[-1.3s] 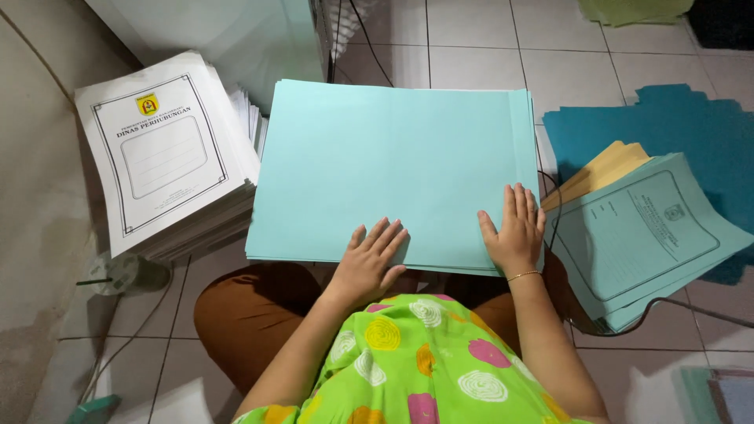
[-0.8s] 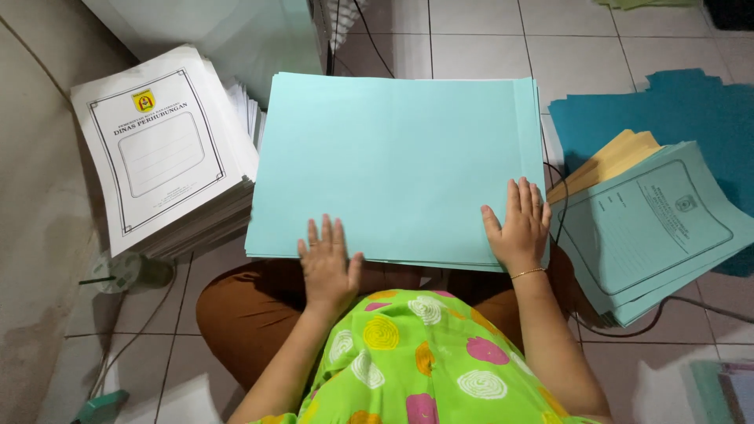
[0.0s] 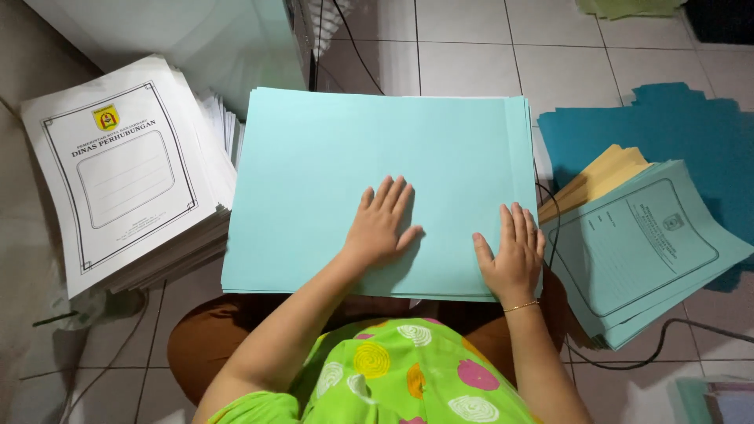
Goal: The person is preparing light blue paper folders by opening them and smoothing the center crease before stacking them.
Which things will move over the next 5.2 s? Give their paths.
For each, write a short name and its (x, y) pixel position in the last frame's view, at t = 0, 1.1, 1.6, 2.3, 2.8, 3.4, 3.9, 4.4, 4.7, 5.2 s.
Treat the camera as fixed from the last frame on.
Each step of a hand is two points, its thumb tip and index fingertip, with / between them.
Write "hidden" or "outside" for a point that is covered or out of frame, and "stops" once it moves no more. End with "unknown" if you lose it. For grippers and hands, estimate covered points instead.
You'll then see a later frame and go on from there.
light blue printed paper folder: (642, 244) (642, 244) (642, 244) (642, 244) (651, 245) (655, 252) (626, 214) (450, 191) stops
left hand: (417, 227)/(408, 187) (328, 268)/(309, 236) (405, 267)/(394, 229) (472, 248)/(468, 206) (600, 236)/(545, 225) (568, 244)/(569, 236) (546, 214)/(549, 204) (390, 272)/(371, 248) (408, 288)/(379, 254) (426, 278)/(394, 251)
right hand: (474, 237)/(503, 209) (476, 237)/(504, 209) (476, 233)/(502, 208) (553, 239)/(562, 223) (610, 308)/(608, 312) (589, 334)/(577, 333) (636, 299)/(646, 295) (523, 285)/(525, 267) (520, 282)/(523, 269) (503, 278)/(524, 262)

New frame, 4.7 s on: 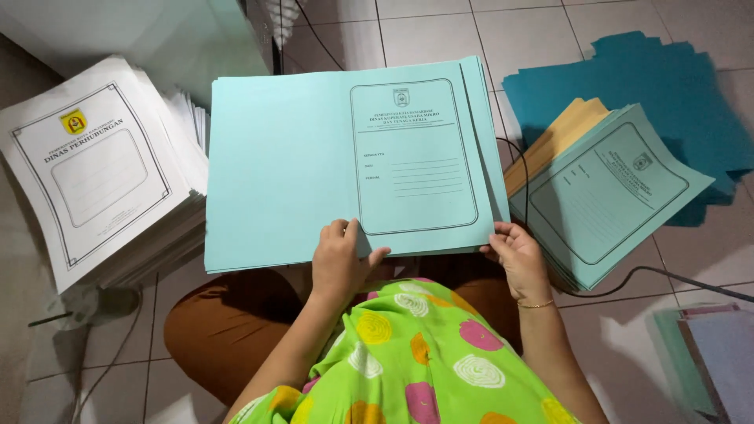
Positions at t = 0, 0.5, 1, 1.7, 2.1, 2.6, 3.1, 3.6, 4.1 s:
light blue printed paper folder: (412, 159) (416, 157) (413, 151) (350, 167) stops
left hand: (386, 253)/(355, 224) (404, 244)/(372, 222) (372, 231)/(366, 218) (325, 250)/(339, 275) (387, 192)/(364, 158) (387, 188)/(357, 154) stops
right hand: (493, 237)/(495, 225) (475, 234)/(494, 217) (461, 229)/(489, 209) (509, 222)/(515, 195) (500, 222)/(487, 192) (430, 117)/(470, 101) (441, 183)/(482, 164) (424, 78)/(463, 64) (448, 209)/(480, 181)

